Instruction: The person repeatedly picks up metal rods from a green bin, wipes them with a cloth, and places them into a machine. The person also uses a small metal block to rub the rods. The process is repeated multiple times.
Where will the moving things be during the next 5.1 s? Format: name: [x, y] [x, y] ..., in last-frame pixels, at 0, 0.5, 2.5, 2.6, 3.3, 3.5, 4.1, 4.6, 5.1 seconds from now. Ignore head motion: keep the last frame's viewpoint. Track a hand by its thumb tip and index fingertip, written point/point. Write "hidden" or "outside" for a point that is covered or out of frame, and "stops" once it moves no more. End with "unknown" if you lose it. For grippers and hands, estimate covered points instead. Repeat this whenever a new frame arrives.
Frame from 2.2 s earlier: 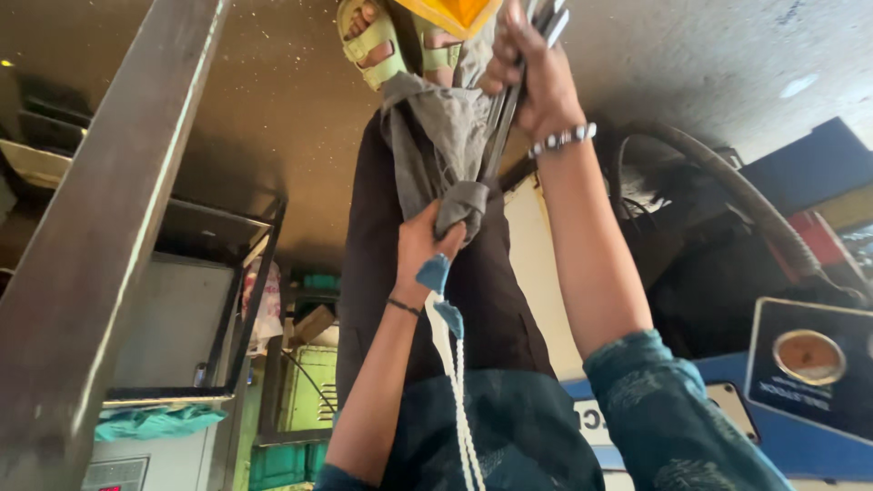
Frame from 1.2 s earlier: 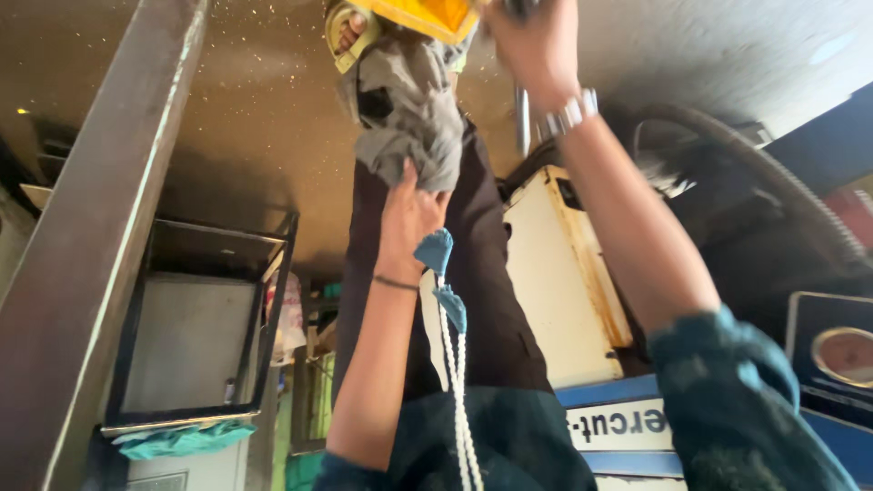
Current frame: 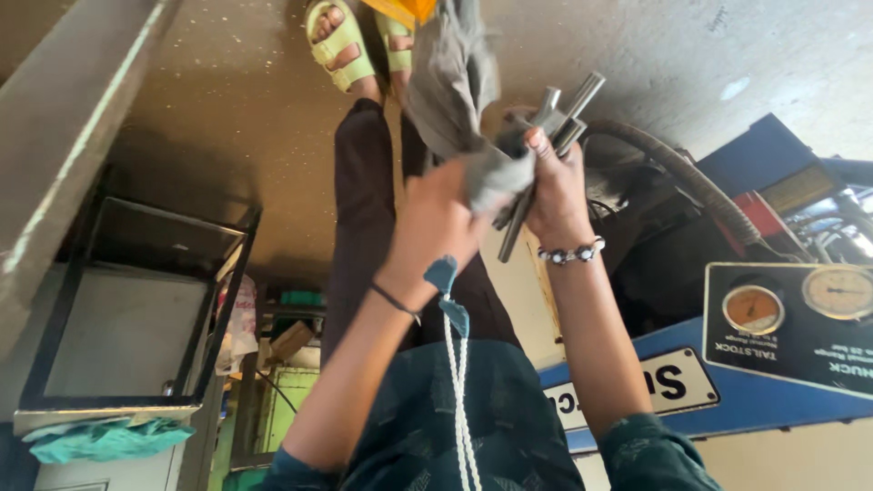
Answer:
grey wiping cloth: [461, 109] [427, 117] [363, 121] [377, 109] outside [407, 13] [498, 31] [433, 61] [315, 13]
bundle of steel rods: [546, 157] [589, 142] [459, 23] [474, 40] [592, 235] [575, 229] [783, 276] [864, 198] [867, 191]
left hand: [494, 196]/[482, 156] [425, 205]/[425, 182] [347, 163]/[359, 149] [367, 147]/[386, 138] [345, 97]/[376, 68] [514, 195]/[533, 161] [627, 336]/[622, 235] [486, 334]/[457, 285] [341, 369]/[339, 287]
right hand: [529, 134]/[521, 123] [644, 126]/[618, 138] outside [447, 46]/[456, 57] [550, 254]/[548, 234] [531, 262]/[533, 247] [694, 323]/[688, 276] outside/[864, 134] outside

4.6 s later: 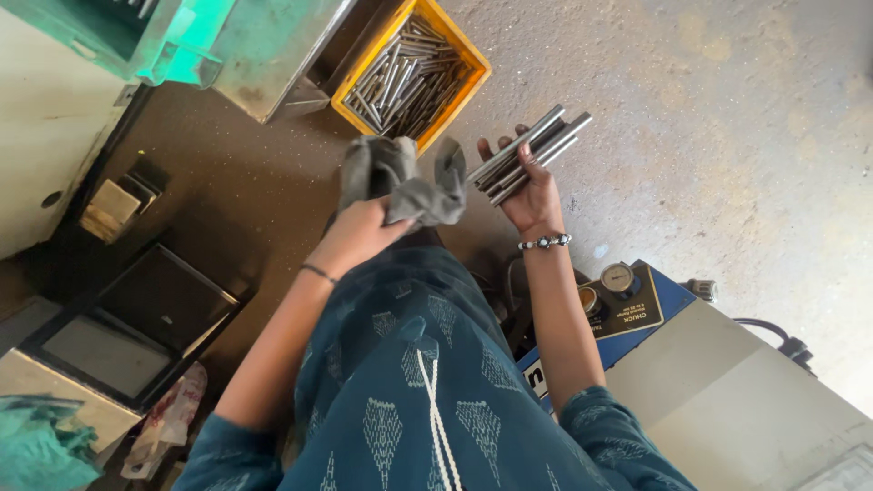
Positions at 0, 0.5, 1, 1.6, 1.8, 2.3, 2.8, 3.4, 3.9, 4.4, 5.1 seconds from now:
grey wiping cloth: [406, 184] [352, 148] [394, 81] stops
bundle of steel rods: [529, 154] [550, 173] [443, 206] [238, 423] outside [73, 449] outside outside outside outside outside
left hand: [411, 219]/[401, 209] [357, 163]/[358, 159] [364, 208]/[395, 204] [204, 414]/[222, 373] [170, 489]/[165, 447] outside outside outside outside outside outside
right hand: [523, 148]/[520, 134] [541, 165]/[543, 147] [433, 206]/[428, 172] [240, 443]/[215, 419] outside/[171, 486] [82, 435]/[90, 420] outside outside outside outside outside

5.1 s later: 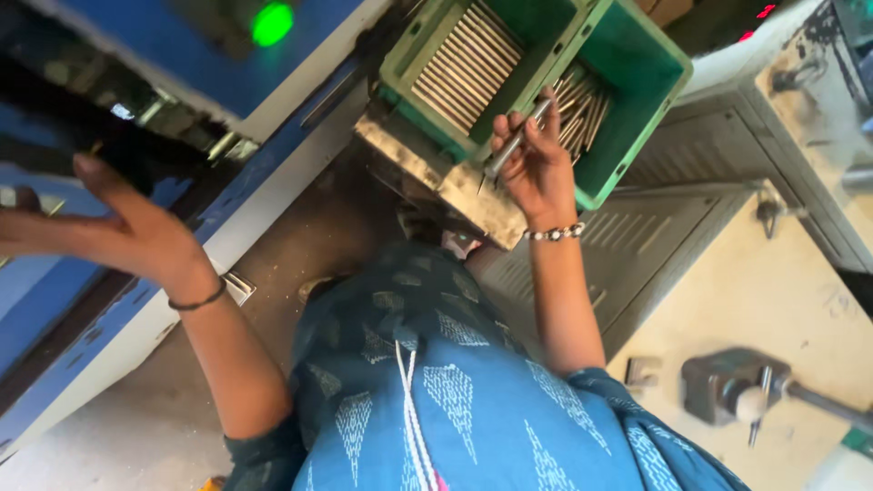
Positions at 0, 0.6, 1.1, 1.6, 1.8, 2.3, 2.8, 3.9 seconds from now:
single steel rod: [517, 139] [405, 200] [316, 245] [264, 221] [214, 223] outside outside outside
blue sliding machine door with windows: [55, 273] outside outside outside outside outside outside outside
left hand: [89, 163]/outside [160, 91]/[132, 74] [119, 179]/[93, 174] [17, 279]/outside outside outside outside outside
right hand: [532, 124]/[545, 86] [410, 193]/[416, 152] [301, 200]/[291, 217] [235, 209]/[245, 223] [168, 224]/[189, 227] outside outside outside

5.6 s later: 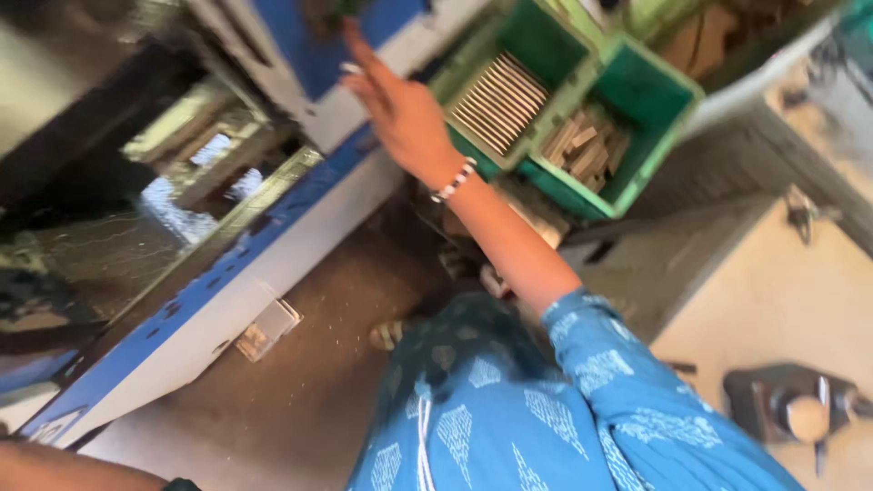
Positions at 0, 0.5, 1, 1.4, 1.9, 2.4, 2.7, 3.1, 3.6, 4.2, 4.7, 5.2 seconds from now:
machined steel rod: [357, 72] [476, 217] [523, 252] [536, 256] [537, 239] [538, 245] [532, 252] [530, 261] [544, 239] [531, 257] [547, 260] [541, 257]
blue sliding machine door with windows: hidden [160, 283] [304, 164] [320, 160] [345, 153] [375, 144] stops
small slotted metal block: hidden [520, 215] [520, 215] [515, 240] [510, 248] [491, 227] [490, 228] [486, 234] [493, 228] [498, 232] [509, 233] [518, 231]
left hand: outside [85, 301]/[90, 306] [228, 186]/[214, 180] [536, 252]/[533, 215] [522, 236]/[532, 217] [505, 219]/[497, 209] [500, 227]/[499, 210] [497, 235]/[497, 213] [506, 226]/[508, 203] [511, 229]/[515, 207] [518, 237]/[523, 212] [524, 233]/[533, 207]
right hand: [343, 79]/[346, 9] [470, 224]/[472, 227] [526, 257]/[524, 251] [537, 262]/[537, 254] [530, 237]/[528, 234] [519, 225]/[516, 235] [513, 229]/[505, 240] [510, 235]/[501, 248] [528, 197]/[534, 227] [512, 231]/[506, 240] [525, 232]/[518, 247] [532, 220]/[523, 240]

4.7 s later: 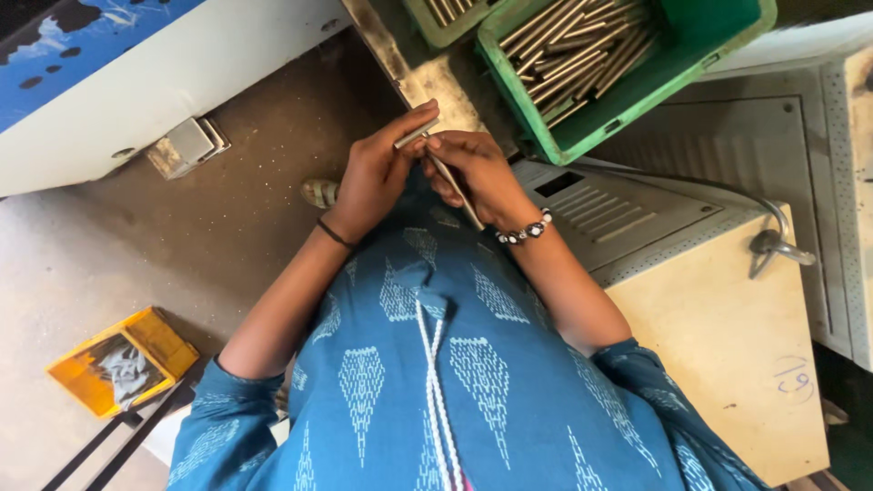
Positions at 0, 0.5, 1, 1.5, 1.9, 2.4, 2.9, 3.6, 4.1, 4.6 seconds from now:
machined steel rod: [453, 184] [446, 178] [456, 110] [424, 155] [416, 168] [437, 149] [453, 145] [456, 162] [442, 141] [444, 165]
small slotted metal block: [416, 134] [426, 137] [378, 122] [411, 142] [412, 157] [433, 146] [447, 157] [455, 169] [432, 149] [414, 133]
left hand: [416, 145]/[431, 113] [422, 144]/[441, 112] [369, 108]/[380, 102] [395, 121]/[414, 137] [406, 144]/[412, 168] [427, 114]/[439, 137] [452, 111]/[457, 135] [468, 126]/[465, 147] [448, 130]/[426, 125] [404, 126]/[402, 119]
right hand: [436, 140]/[423, 155] [451, 126]/[432, 149] [464, 115]/[453, 110] [428, 162]/[424, 143] [427, 176]/[434, 169] [428, 160]/[428, 157] [444, 158]/[448, 159] [438, 162]/[435, 164] [440, 150]/[438, 153] [444, 137]/[440, 154]

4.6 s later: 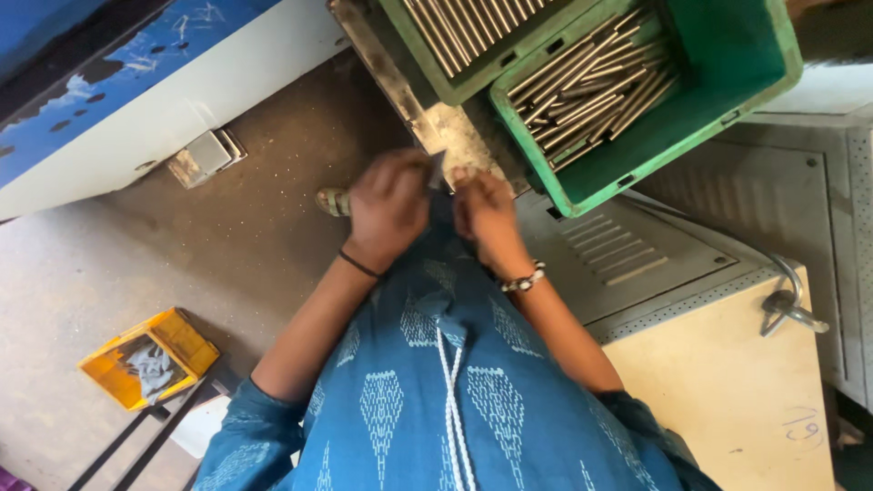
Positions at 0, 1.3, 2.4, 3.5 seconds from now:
machined steel rod: [462, 205] [438, 199] [71, 427] outside
left hand: [425, 179]/[423, 175] [391, 197]/[403, 167] [127, 428]/[124, 418] outside
right hand: [464, 178]/[459, 194] [438, 180]/[431, 212] [70, 435]/[72, 418] outside

